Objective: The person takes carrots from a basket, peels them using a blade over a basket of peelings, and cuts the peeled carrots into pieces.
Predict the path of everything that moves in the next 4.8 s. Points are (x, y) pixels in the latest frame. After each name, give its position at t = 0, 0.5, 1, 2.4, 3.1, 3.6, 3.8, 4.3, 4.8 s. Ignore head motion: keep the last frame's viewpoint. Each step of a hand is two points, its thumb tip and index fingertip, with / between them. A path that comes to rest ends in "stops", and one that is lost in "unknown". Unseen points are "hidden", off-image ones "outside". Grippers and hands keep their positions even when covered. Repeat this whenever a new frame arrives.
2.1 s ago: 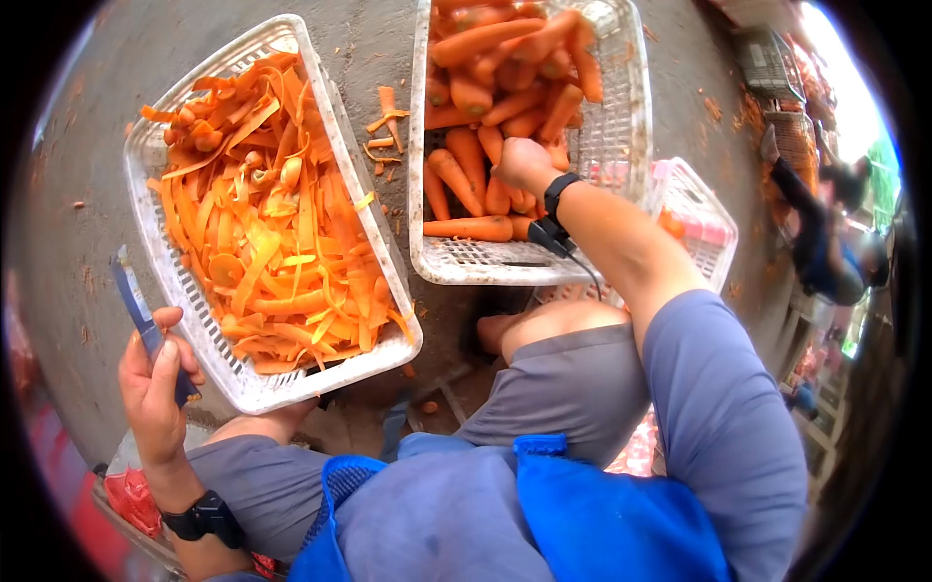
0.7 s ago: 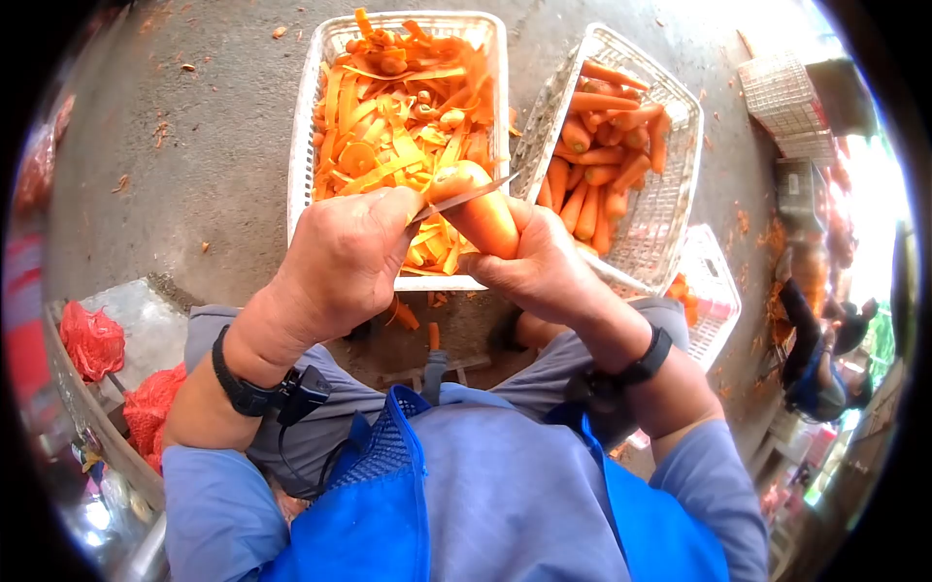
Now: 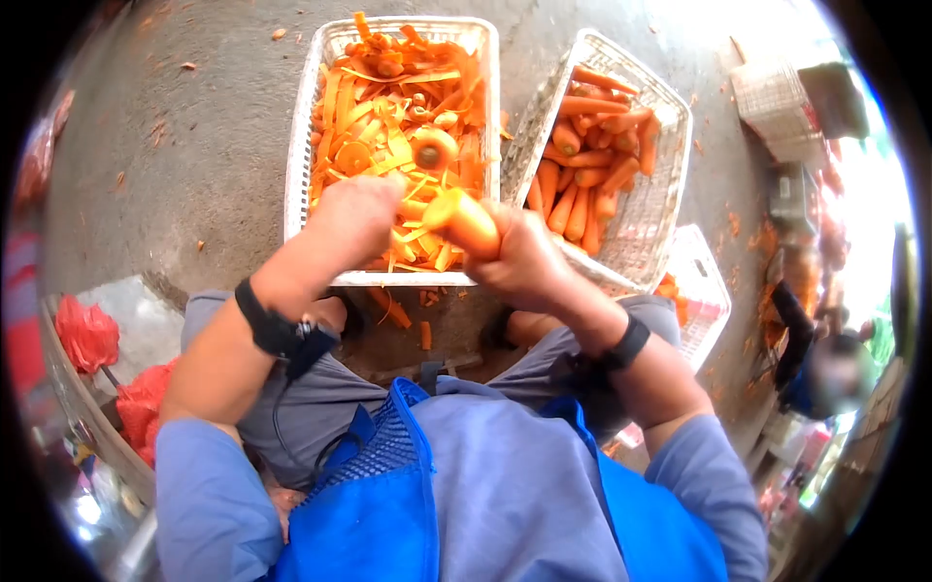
metal peeler knife: (417, 198) (406, 200) (366, 108) (375, 112) (335, 74) (418, 119) (341, 73) (414, 119) (401, 107)
carrot: (466, 224) (510, 162) (442, 184) (453, 195) (462, 179) (461, 195) (458, 188) (458, 196) (459, 174)
left hand: (382, 206)/(387, 201) (427, 199)/(448, 204) (387, 144)/(394, 141) (413, 116)/(417, 151) (357, 62)/(358, 73) (452, 127)/(451, 134) (369, 68)/(372, 77) (449, 133)/(446, 137) (437, 118)/(439, 127)
right hand: (470, 254)/(468, 230) (482, 183)/(473, 148) (443, 235)/(460, 221) (467, 173)/(429, 191) (482, 145)/(433, 163) (466, 152)/(434, 172) (473, 150)/(432, 174) (459, 156)/(427, 168) (466, 139)/(439, 152)

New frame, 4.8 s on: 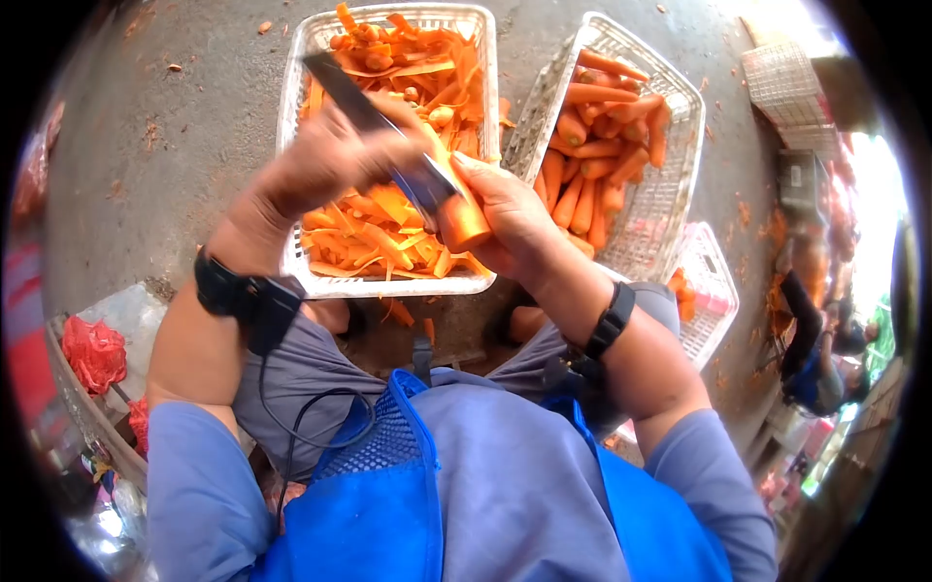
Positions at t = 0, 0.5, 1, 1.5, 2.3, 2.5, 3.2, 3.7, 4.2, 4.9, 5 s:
metal peeler knife: (379, 131) (302, 82) (326, 96) (368, 128) (340, 108) (311, 84) (315, 88) (367, 125) (376, 136) (327, 116) (329, 120)
carrot: (451, 192) (448, 194) (439, 214) (437, 199) (446, 204) (449, 187) (446, 225) (463, 195) (465, 203) (449, 197) (449, 179)
left hand: (421, 143)/(424, 149) (325, 69)/(332, 78) (353, 90)/(359, 93) (404, 141)/(410, 142) (382, 111)/(386, 107) (338, 79)/(348, 77) (332, 79)/(339, 79) (402, 116)/(419, 115) (418, 130)/(426, 131) (367, 124)/(374, 118) (370, 126)/(377, 116)
right hand: (459, 154)/(429, 167) (461, 161)/(426, 172) (450, 182)/(416, 198) (441, 159)/(412, 182) (453, 164)/(417, 197) (465, 158)/(426, 190) (457, 186)/(413, 231) (481, 163)/(438, 187) (477, 162)/(430, 191) (461, 163)/(429, 186) (441, 210)/(440, 192)

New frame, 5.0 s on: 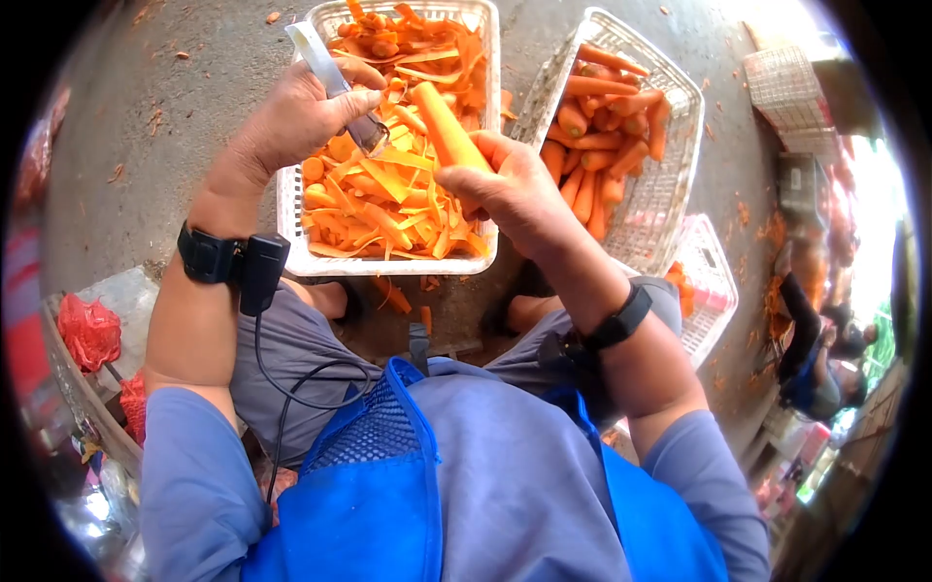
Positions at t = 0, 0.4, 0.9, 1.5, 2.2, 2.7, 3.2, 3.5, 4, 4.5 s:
metal peeler knife: (338, 87) (356, 127) (343, 142) (428, 174) (557, 236) (680, 378) (712, 425) (730, 402) (556, 145) (291, 120)
carrot: (451, 145) (446, 185) (434, 167) (470, 127) (747, 325) (747, 454) (727, 445) (721, 449) hidden hidden
left hand: (376, 93)/(383, 87) (397, 135)/(418, 116) (369, 119)/(377, 129) (420, 161)/(425, 186) (568, 271)/(559, 267) (729, 441)/(726, 438) (705, 429)/(700, 425) (713, 414)/(702, 412) (575, 157)/(580, 158) (310, 130)/(330, 119)
right hand: (442, 174)/(442, 161) (456, 189)/(440, 205) (445, 196)/(459, 170) (486, 143)/(464, 191) (718, 364)/(685, 375) (728, 470)/(715, 464) (710, 461)/(696, 459) (716, 452)/(711, 439) (726, 391)/(732, 366) (630, 176)/(631, 179)

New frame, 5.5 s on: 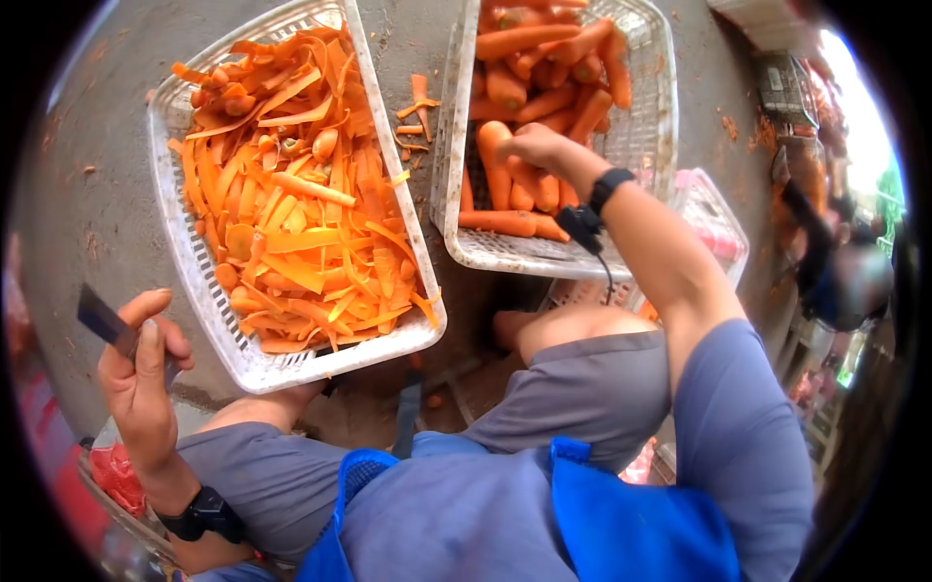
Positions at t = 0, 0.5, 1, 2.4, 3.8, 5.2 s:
metal peeler knife: (128, 335) (148, 410) (239, 466) (153, 357) hidden hidden
carrot: (497, 160) outside (307, 482) (266, 421) (596, 492) (255, 368)
left hand: (151, 328)/(163, 293) (203, 430)/(216, 400) (242, 472)/(239, 458) (183, 365)/(187, 317) (283, 259)/(271, 201) (172, 279)/(185, 269)
right hand: (498, 152)/(511, 158) (516, 509)/(498, 423) (334, 475)/(309, 423) (311, 493)/(275, 371) (572, 499)/(561, 475) (229, 380)/(215, 363)

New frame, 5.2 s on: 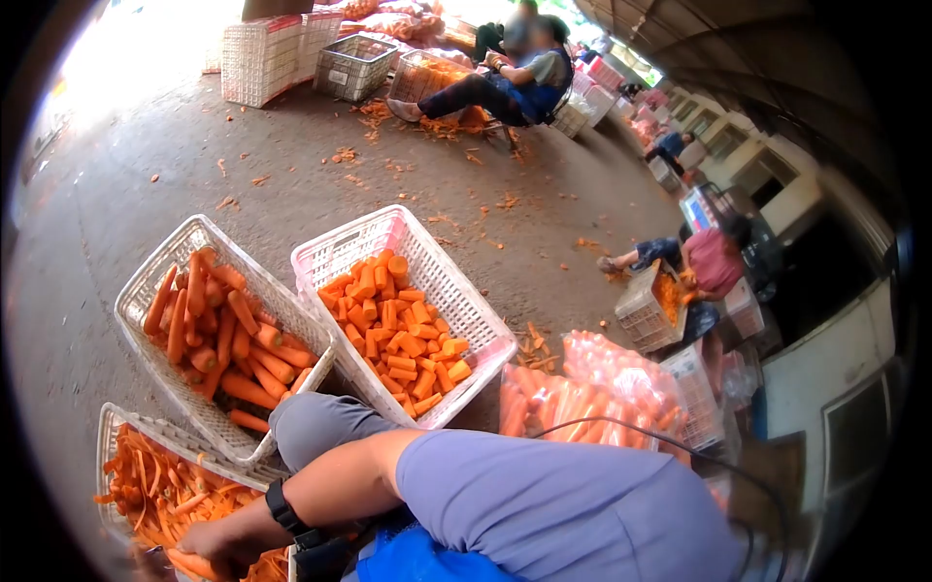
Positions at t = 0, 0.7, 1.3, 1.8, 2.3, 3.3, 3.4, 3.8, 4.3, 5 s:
metal peeler knife: hidden hidden hidden hidden hidden (137, 559) (137, 559) (149, 565) (168, 558) (154, 565)
carrot: (195, 565) (168, 509) (172, 509) (175, 509) (179, 530) (201, 543) (200, 545) (192, 514) (198, 530) (195, 524)
left hand: (146, 547)/(149, 543) (132, 525)/(131, 519) unknown
right hand: (178, 563)/(179, 568) (152, 520)/(153, 528) unknown

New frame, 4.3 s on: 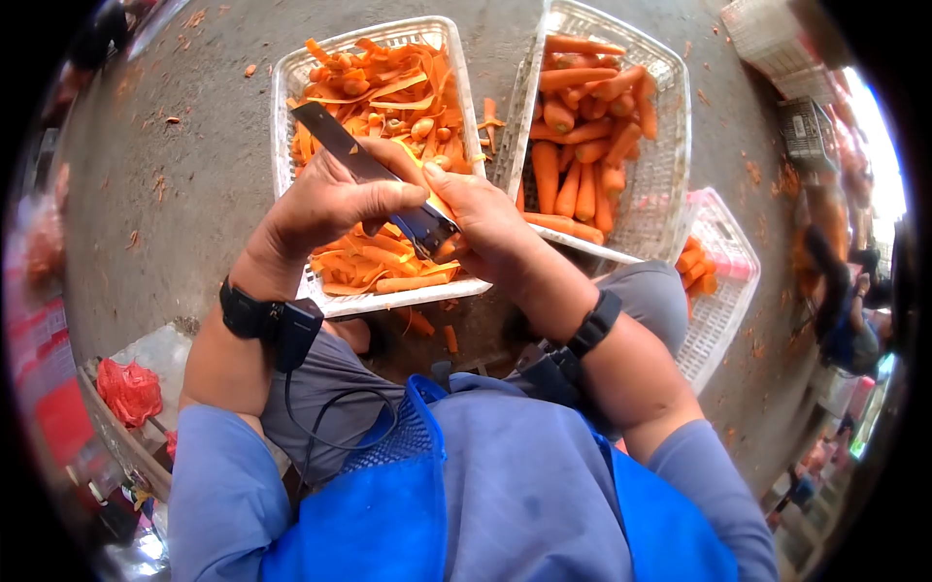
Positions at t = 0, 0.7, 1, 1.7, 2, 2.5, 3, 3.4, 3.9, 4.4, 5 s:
metal peeler knife: (376, 178) (340, 155) (361, 162) (358, 164) (357, 156) (294, 115) (390, 188) (300, 116) (390, 199) (371, 179) (342, 170)
carrot: (434, 201) (442, 196) (430, 223) (447, 205) (439, 232) (453, 209) (445, 224) (449, 216) (449, 230) (438, 221) (431, 222)
left hand: (409, 186)/(414, 184) (380, 169)/(385, 164) (390, 171)/(394, 164) (401, 176)/(406, 175) (394, 168)/(396, 163) (323, 109)/(325, 105) (424, 205)/(428, 199) (325, 109)/(326, 106) (436, 219)/(439, 214) (405, 187)/(410, 187) (372, 192)/(398, 162)
right hand: (432, 168)/(402, 186) (449, 161)/(421, 176) (425, 183)/(399, 197) (452, 167)/(419, 173) (432, 181)/(400, 188) (461, 169)/(430, 185) (438, 183)/(410, 189) (459, 175)/(424, 185) (441, 184)/(409, 195) (434, 169)/(405, 180) (434, 181)/(405, 198)

